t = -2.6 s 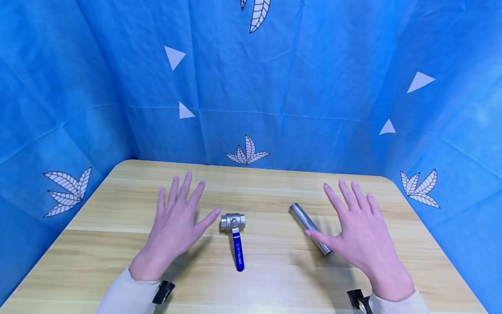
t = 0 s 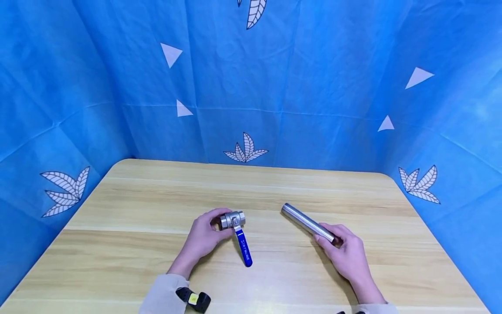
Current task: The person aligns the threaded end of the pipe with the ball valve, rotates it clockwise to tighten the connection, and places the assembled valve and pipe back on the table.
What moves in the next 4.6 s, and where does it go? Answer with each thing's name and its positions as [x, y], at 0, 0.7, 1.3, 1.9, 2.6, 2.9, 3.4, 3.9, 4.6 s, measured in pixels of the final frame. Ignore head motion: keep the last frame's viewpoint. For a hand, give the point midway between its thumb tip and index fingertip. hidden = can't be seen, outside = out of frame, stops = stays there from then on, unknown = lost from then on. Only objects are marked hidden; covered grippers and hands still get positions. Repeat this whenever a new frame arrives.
steel ball valve with blue handle: [234, 222] [231, 211] [238, 213] [239, 213] [238, 210] [239, 210] [235, 210] stops
threaded steel pipe: [310, 225] [297, 212] [296, 212] [292, 214] [289, 212] [289, 212] [284, 211] stops
left hand: [229, 222] [226, 210] [232, 211] [235, 211] [232, 209] stops
right hand: [315, 232] [315, 215] [314, 212] [309, 213] [305, 211] [304, 209] [299, 209] [301, 211] [298, 214]

